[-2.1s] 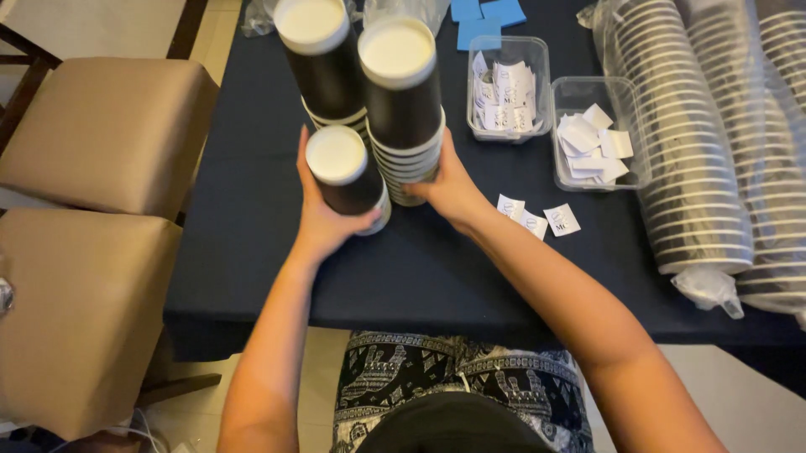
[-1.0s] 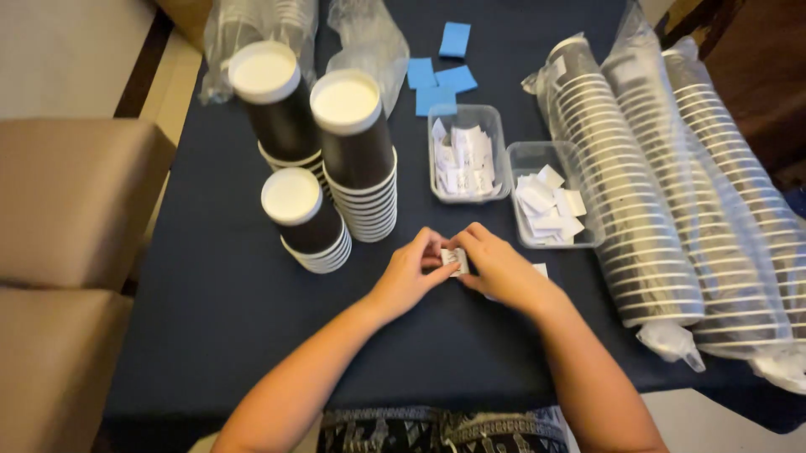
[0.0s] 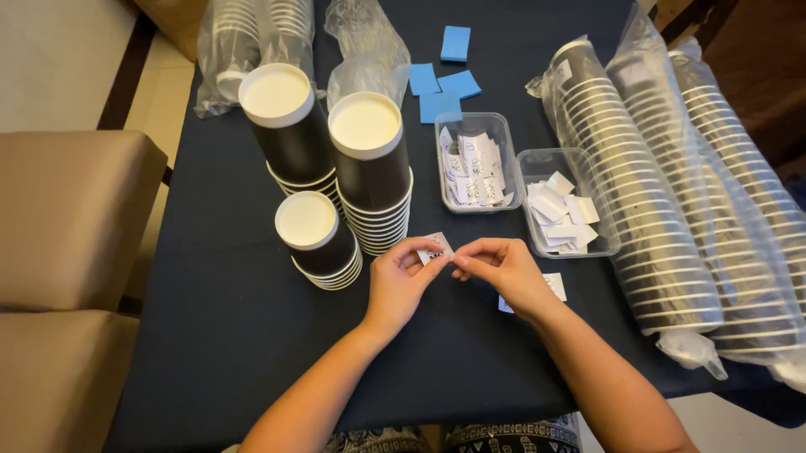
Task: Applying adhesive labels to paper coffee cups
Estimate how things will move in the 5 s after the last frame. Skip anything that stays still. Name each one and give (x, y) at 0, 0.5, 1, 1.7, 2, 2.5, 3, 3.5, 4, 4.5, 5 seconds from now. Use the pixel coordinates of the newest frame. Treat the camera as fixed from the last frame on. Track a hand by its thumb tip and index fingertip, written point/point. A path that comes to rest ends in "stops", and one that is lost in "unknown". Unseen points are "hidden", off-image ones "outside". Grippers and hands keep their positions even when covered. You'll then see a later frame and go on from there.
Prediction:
white MC logo label: (433, 248) (433, 248) (432, 246) (432, 249) (435, 250) (444, 257) (455, 248) (446, 245) (444, 251) (450, 253) (479, 254)
white label backing paper: hidden hidden hidden hidden hidden hidden (468, 242) (486, 207) (566, 170) hidden hidden
left hand: (447, 257)/(440, 245) (445, 255)/(435, 237) (444, 256)/(434, 235) (445, 257)/(435, 236) (450, 266)/(439, 244) (445, 262)/(443, 257) (443, 254)/(442, 260) (433, 251)/(440, 246) (429, 254)/(440, 235) (457, 270)/(439, 241) (413, 313)/(393, 295)
right hand: (455, 262)/(451, 256) (456, 260)/(453, 254) (456, 261)/(454, 256) (457, 262)/(454, 258) (457, 265)/(452, 259) (455, 269)/(452, 265) (486, 236)/(481, 234) (516, 213)/(511, 211) (589, 190)/(585, 200) (467, 266)/(468, 257) (494, 243)/(495, 249)

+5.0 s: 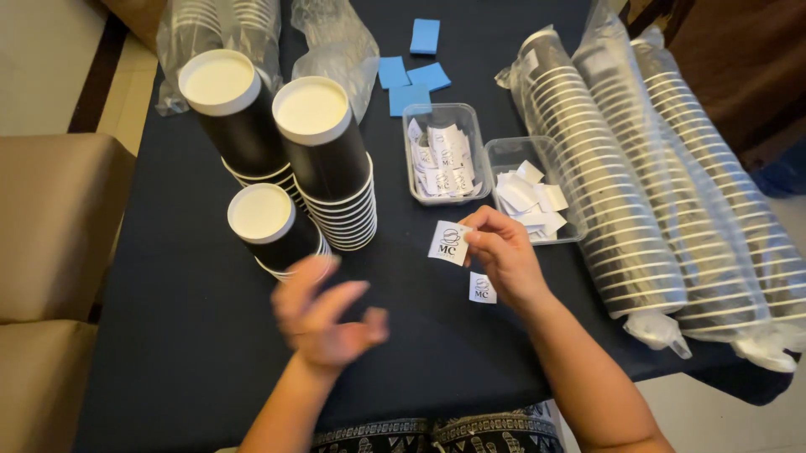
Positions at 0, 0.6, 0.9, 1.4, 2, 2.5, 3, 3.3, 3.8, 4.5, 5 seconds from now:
short stack of black paper cups: (282, 237) (288, 237) (351, 300) (315, 292) (230, 277) stops
black paper cup: (273, 226) (277, 223) (363, 287) (456, 255) (476, 236) (417, 243) (408, 247) (410, 238) (410, 238) (402, 244) (416, 256)
black paper cup: hidden hidden hidden (320, 281) (215, 270) stops
white MC logo label: (450, 243) (427, 270) (460, 216) (555, 188) (580, 238) (438, 288) (449, 249) (464, 229) (474, 205) (485, 219) (499, 190)
left hand: (382, 304)/(360, 286) (322, 259)/(247, 238) (370, 315)/(318, 276) (336, 304)/(277, 273) (365, 324)/(360, 292) (385, 227)/(414, 220) (394, 246)/(408, 229) (397, 247)/(400, 218) (402, 250)/(389, 216) (418, 257)/(393, 226) (429, 266)/(407, 224)
right hand: (465, 232)/(467, 238) (443, 261)/(444, 268) (439, 319)/(460, 238) (475, 270)/(540, 214) (466, 275)/(565, 261) (410, 294)/(436, 263) (406, 296)/(451, 261) (413, 283)/(455, 241) (417, 276)/(454, 230) (425, 271)/(477, 236) (481, 231)/(501, 207)

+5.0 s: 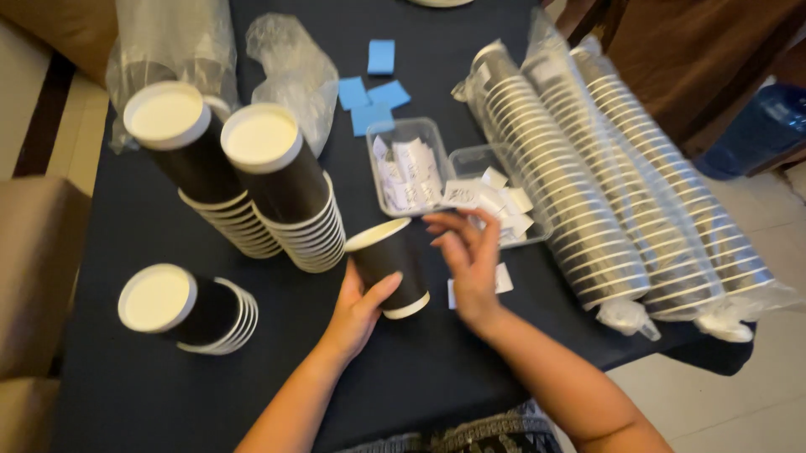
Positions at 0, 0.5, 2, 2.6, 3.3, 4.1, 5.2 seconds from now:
black paper cup: (388, 267) (390, 267) (399, 276) (407, 279) (363, 128) (344, 165) (344, 165)
white MC logo label: (461, 194) (431, 240) (403, 277) (418, 290) (381, 240) (345, 192) (345, 192)
left hand: (401, 276)/(376, 236) (385, 262)/(372, 238) (385, 271)/(385, 249) (405, 285)/(382, 245) (368, 271)/(367, 238) (377, 271)/(379, 246) (391, 261)/(373, 242)
right hand: (447, 236)/(465, 211) (450, 232)/(452, 242) (404, 267)/(419, 270) (428, 238)/(443, 248) (353, 157)/(417, 103) (410, 198)/(406, 174) (401, 262)/(402, 260)

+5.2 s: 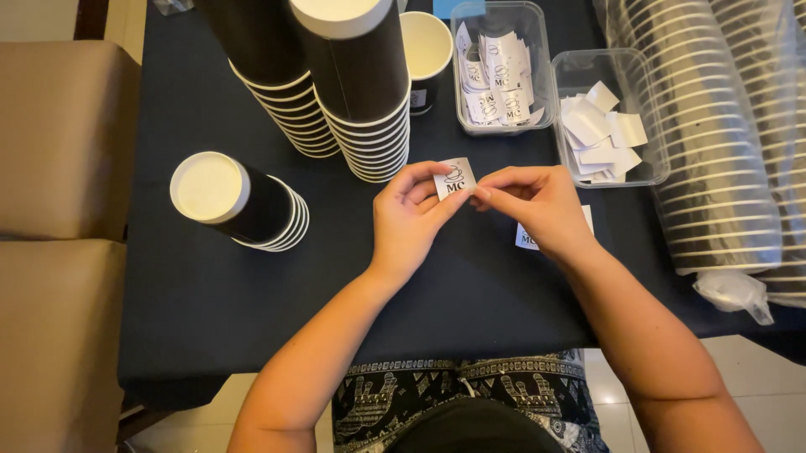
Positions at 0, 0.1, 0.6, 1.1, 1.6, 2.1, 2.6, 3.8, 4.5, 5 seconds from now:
white MC logo label: (455, 179) (454, 179) (454, 181) (455, 179) (455, 180) (465, 185) (473, 185) (449, 187) stops
left hand: (467, 192)/(448, 166) (468, 193)/(447, 166) (473, 199)/(448, 170) (472, 198)/(448, 168) (472, 198)/(450, 168) (481, 204)/(467, 178) (468, 189)/(474, 182) (467, 198)/(458, 190) stops

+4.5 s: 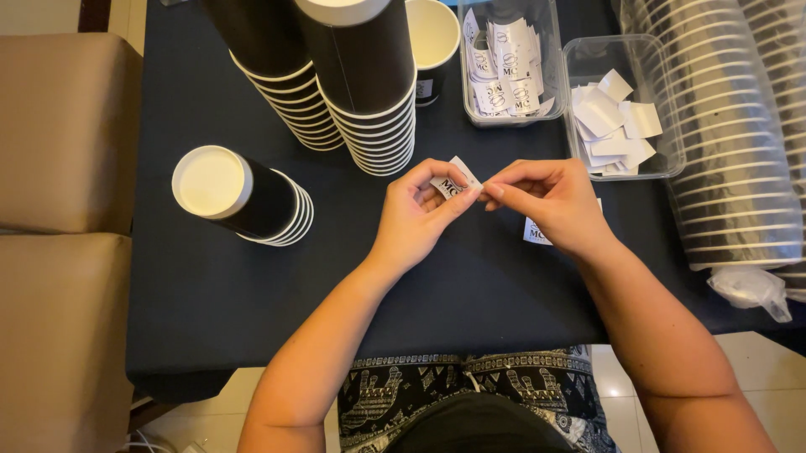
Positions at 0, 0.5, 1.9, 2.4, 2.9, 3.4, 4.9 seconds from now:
short stack of black paper cups: (249, 199) (249, 199) (249, 199) (249, 199) (249, 199) (377, 233) (254, 211)
black paper cup: (233, 191) (233, 191) (233, 191) (233, 191) (233, 191) (417, 219) (467, 166)
white MC logo label: (456, 179) (456, 179) (465, 166) (488, 157) (508, 148) (508, 146) (540, 154)
left hand: (476, 193)/(467, 183) (475, 193)/(467, 181) (444, 176)/(448, 178) (494, 206)/(477, 189) (330, 238)/(277, 271) (383, 263)/(360, 203) (463, 161)/(464, 133)
right hand: (489, 191)/(486, 188) (489, 191)/(486, 188) (614, 97)/(637, 111) (480, 190)/(481, 186) (522, 152)/(516, 145) (459, 273)/(516, 145) (513, 197)/(562, 152)

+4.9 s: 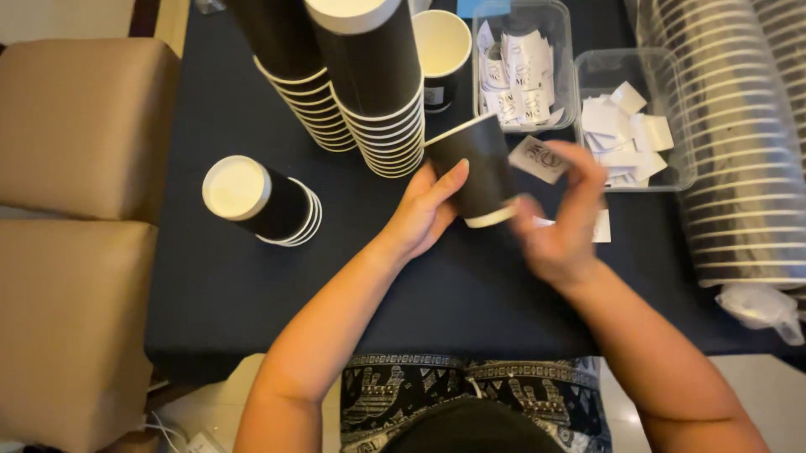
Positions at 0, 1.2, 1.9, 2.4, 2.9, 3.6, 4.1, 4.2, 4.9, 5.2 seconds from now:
black paper cup: (472, 170) (501, 197) (497, 198) (500, 201) (498, 197) outside (443, 41) stops
white MC logo label: (539, 159) (505, 205) (506, 207) (503, 203) (500, 205) hidden hidden hidden hidden hidden
white MC logo label: hidden hidden hidden hidden hidden hidden hidden hidden (515, 122) (494, 193)
left hand: (467, 164)/(471, 138) (464, 178)/(494, 179) (466, 175)/(484, 156) (463, 180)/(498, 188) (457, 173)/(482, 154) (453, 178)/(464, 152) (469, 186)/(478, 163) (469, 186)/(477, 163) (475, 179)/(471, 152) (495, 193)/(489, 160)
right hand: (511, 199)/(561, 157) (502, 185)/(502, 184) (487, 198)/(516, 156) (485, 212)/(553, 159) (498, 192)/(576, 126) (454, 1)/outside (495, 57)/(509, 10) (502, 69)/(507, 40) (513, 154)/(512, 109) (505, 202)/(487, 179)

